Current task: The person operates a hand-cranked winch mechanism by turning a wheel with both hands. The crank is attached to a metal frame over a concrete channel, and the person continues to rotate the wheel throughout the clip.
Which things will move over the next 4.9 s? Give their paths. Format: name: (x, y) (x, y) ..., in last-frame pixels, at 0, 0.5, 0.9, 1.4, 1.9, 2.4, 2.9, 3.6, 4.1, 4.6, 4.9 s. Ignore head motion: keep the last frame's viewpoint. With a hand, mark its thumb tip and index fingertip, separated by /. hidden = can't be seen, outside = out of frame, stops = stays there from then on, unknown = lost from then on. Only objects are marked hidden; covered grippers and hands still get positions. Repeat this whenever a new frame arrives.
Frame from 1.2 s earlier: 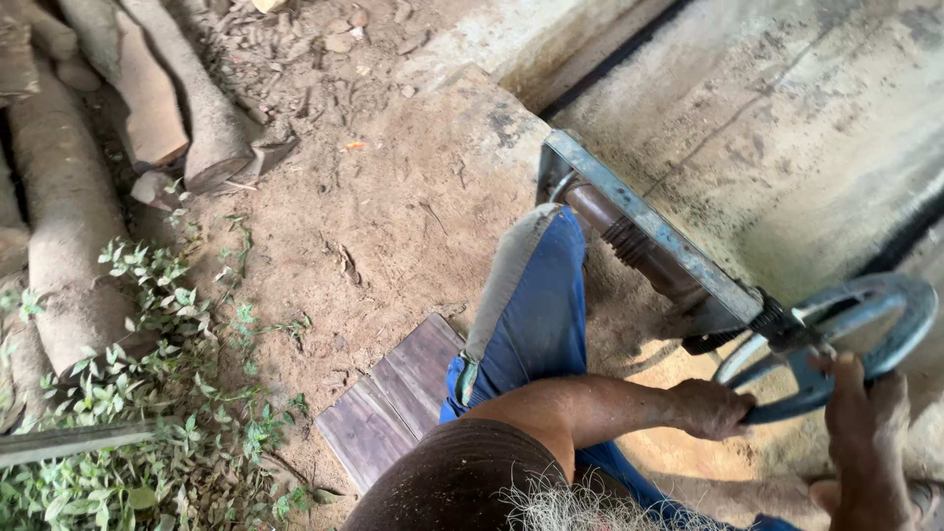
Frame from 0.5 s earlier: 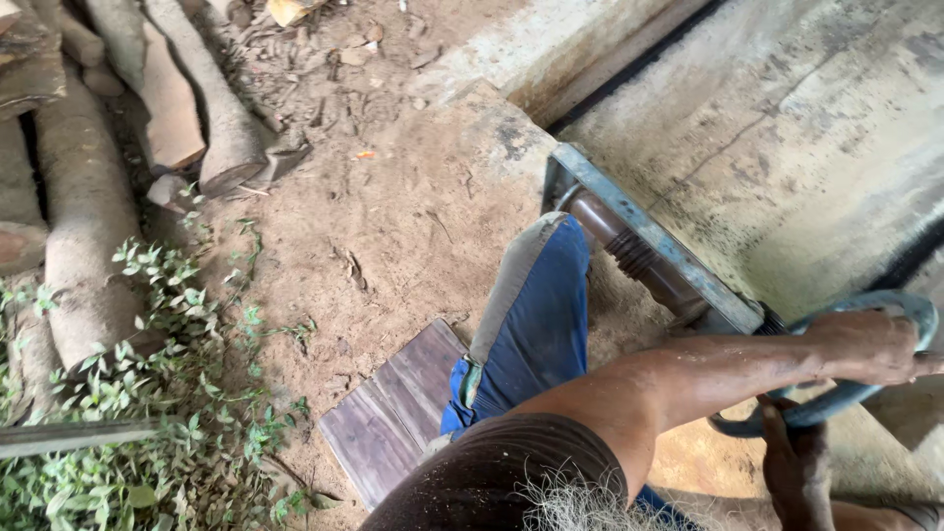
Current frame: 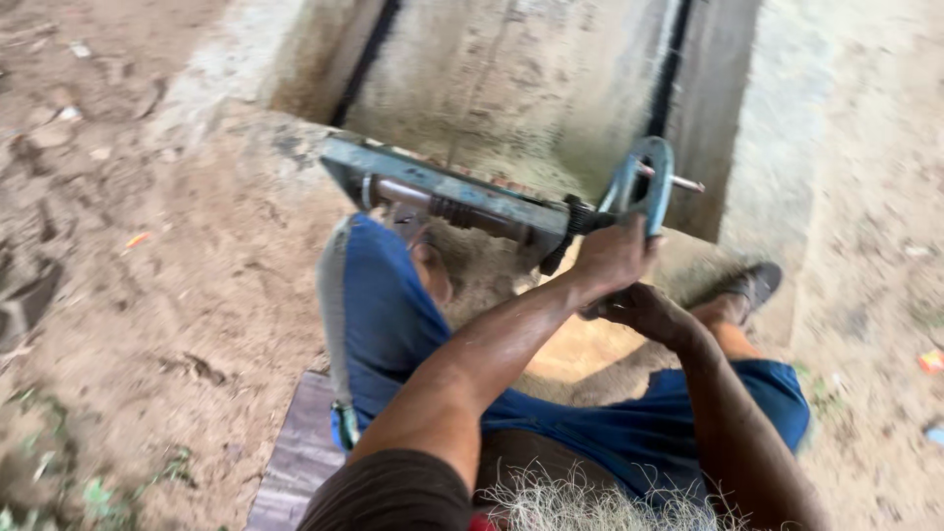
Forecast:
blue metal crank wheel: (631, 224) (624, 231) (625, 233) (623, 232) (624, 233) (627, 231) (628, 234) (625, 238) (609, 259) (602, 271) (610, 262)
left hand: (663, 240)/(643, 231) (633, 298)/(616, 275) (614, 324)/(595, 311) (597, 245)/(596, 243) (675, 199)/(638, 213) (665, 226)/(632, 232) (646, 277)/(622, 243) (676, 193)/(648, 207) (637, 281)/(615, 266) (571, 359)/(573, 342) (567, 359)/(561, 341)
right hand: (603, 310)/(600, 305) (664, 192)/(680, 175) (639, 208)/(633, 224) (612, 254)/(612, 257) (601, 274)/(612, 269) (650, 281)/(672, 261) (642, 291)/(661, 278) (590, 323)/(595, 324) (589, 289)/(593, 281) (620, 231)/(629, 230) (648, 195)/(655, 200)

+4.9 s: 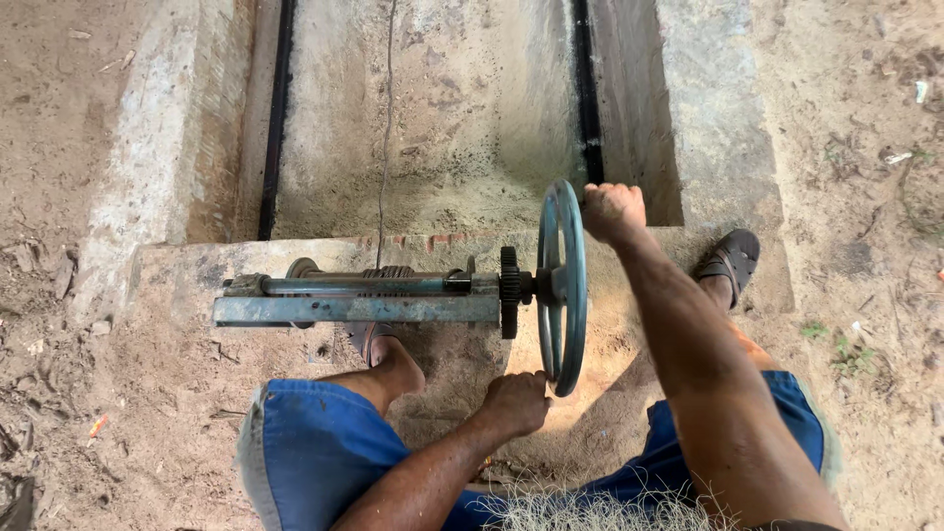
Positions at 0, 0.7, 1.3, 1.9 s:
blue metal crank wheel: (562, 286) (582, 270) (579, 270) (558, 262)
left hand: (550, 404)/(541, 382) (556, 352)/(549, 341) (539, 320)/(538, 312) (446, 295)/(438, 282)
right hand: (577, 204)/(587, 205) (576, 322)/(578, 317) (625, 350)/(642, 337) (563, 206)/(585, 178)

